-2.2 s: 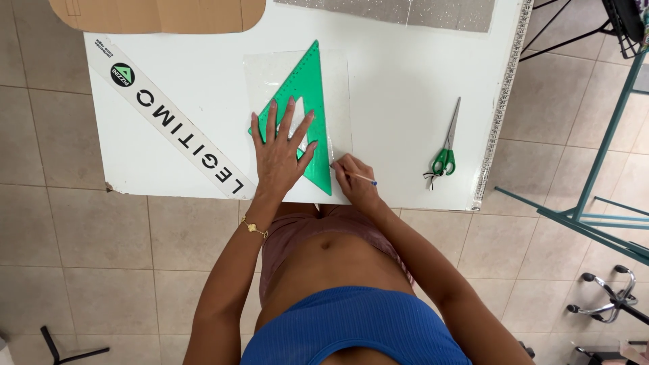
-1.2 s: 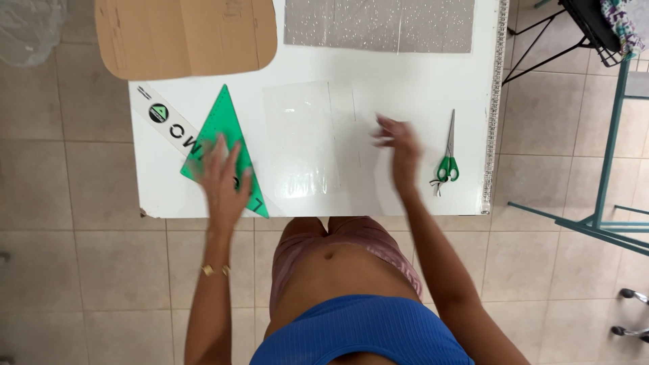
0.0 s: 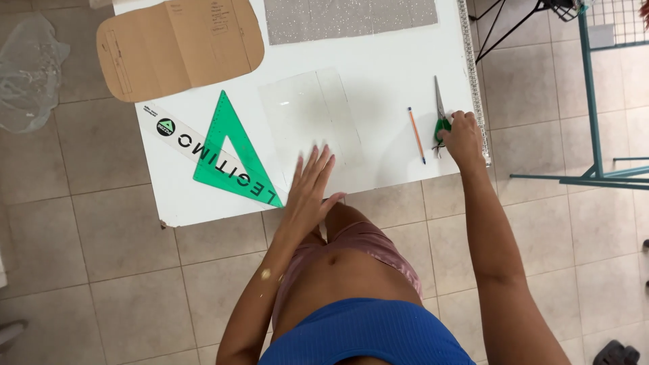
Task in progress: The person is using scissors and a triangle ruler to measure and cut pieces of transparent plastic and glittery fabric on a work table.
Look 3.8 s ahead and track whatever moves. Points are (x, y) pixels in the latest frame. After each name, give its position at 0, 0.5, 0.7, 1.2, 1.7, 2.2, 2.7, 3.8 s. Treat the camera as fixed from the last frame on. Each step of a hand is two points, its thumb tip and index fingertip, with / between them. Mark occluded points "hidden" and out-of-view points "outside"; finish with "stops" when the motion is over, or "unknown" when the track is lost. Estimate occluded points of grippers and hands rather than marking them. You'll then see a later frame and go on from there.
green-handled scissors: (441, 118) (455, 120) (401, 203) (362, 220) (359, 211) (360, 212) (358, 203) (358, 190)
clear plastic sheet: (311, 127) (320, 147) (321, 146) (322, 142) (321, 141) (321, 142) (321, 143) (324, 150)
left hand: (348, 193)/(335, 154) (334, 198)/(341, 186) (339, 194)/(341, 185) (343, 192)/(343, 190) (342, 194)/(343, 192) (345, 193)/(344, 192) (344, 195)/(345, 194) (346, 196)/(346, 197)
right hand: (444, 134)/(455, 118) (447, 145)/(455, 128) (404, 224)/(392, 204) (349, 239)/(350, 231) (347, 227)/(351, 225) (349, 227)/(354, 228) (346, 217)/(351, 220) (346, 201)/(351, 209)

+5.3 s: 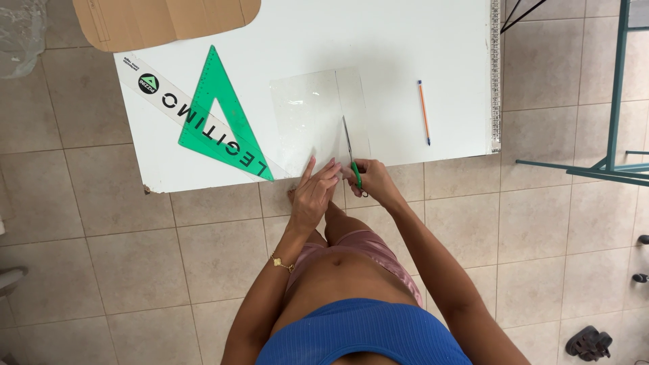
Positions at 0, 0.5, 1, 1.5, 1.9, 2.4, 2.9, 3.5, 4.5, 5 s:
green-handled scissors: (352, 158) (351, 156) (352, 148) (351, 148) (350, 139) (355, 129) (350, 98) (355, 76) (346, 83) (355, 80)
clear plastic sheet: (322, 130) (320, 133) (320, 141) (318, 141) (317, 147) (324, 137) (315, 91) (308, 61) (310, 92) (317, 109)
left hand: (339, 179)/(339, 179) (338, 184)/(339, 183) (339, 191)/(339, 190) (340, 192)/(340, 192) (344, 196)/(343, 198) (327, 135)/(315, 110) (323, 38)/(325, 44) (323, 7)/(327, 20) (308, 54)/(309, 56) (291, 100)/(288, 87)
right hand: (338, 171)/(349, 183) (340, 170)/(349, 180) (340, 161)/(351, 172) (341, 162)/(351, 171) (340, 152)/(348, 162) (348, 147)/(352, 150) (342, 109)/(346, 113) (345, 87)/(347, 85) (339, 101)/(347, 103) (341, 93)/(347, 91)

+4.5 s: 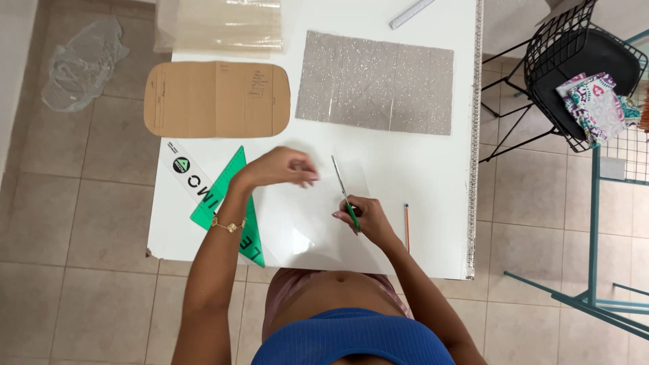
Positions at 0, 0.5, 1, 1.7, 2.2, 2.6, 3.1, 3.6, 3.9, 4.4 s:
green-handled scissors: (346, 198) (355, 191) (347, 226) (358, 206) (356, 208) (356, 208) (356, 208) (356, 208) (356, 208) (361, 202)
clear plastic sheet: (312, 208) (317, 212) (293, 183) (302, 154) (361, 94) (364, 85) (368, 81) (369, 83) (364, 86) (364, 86)
narrow clear plastic strip: (363, 208) (363, 208) (363, 208) (363, 208) (363, 208) (363, 208) (363, 208) (363, 208) (363, 208) (336, 208)
left hand: (316, 181)/(317, 180) (297, 201)/(297, 189) (270, 161)/(272, 146) (274, 134)/(283, 127) (344, 84)/(338, 70) (346, 76)/(338, 59) (351, 81)/(350, 64) (351, 92)/(350, 76) (332, 92)/(327, 66) (334, 199)/(332, 175)
right hand: (336, 216)/(342, 217) (341, 203)/(347, 201) (338, 240)/(341, 218) (359, 223)/(364, 195) (384, 101)/(389, 93) (384, 102)/(395, 92) (399, 107)/(401, 86) (385, 109)/(396, 89) (403, 126)/(408, 105) (361, 220)/(356, 200)

